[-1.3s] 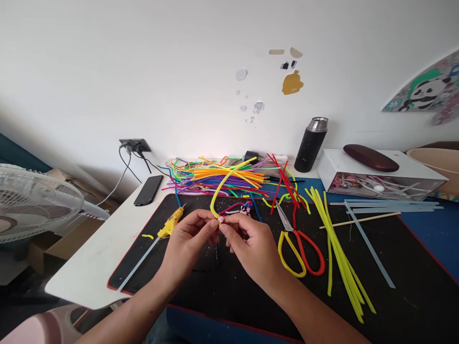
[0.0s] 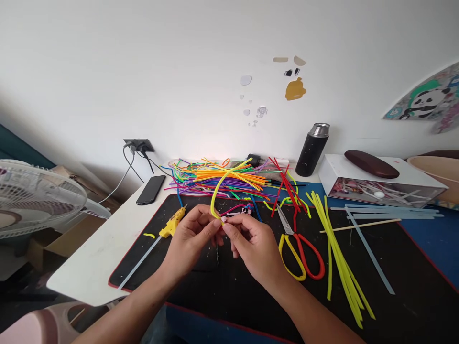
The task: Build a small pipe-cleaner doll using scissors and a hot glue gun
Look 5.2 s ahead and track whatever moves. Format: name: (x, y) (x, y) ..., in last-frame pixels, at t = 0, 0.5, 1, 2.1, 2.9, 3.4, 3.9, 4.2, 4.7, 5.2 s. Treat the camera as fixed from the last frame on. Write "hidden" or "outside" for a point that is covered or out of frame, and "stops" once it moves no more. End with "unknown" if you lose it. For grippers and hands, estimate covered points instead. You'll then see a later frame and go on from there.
yellow pipe-cleaner doll with bead: (213, 203) (207, 203) (208, 204) (208, 205) (208, 201) (211, 202) (211, 203) (209, 202) (207, 201) (204, 199)

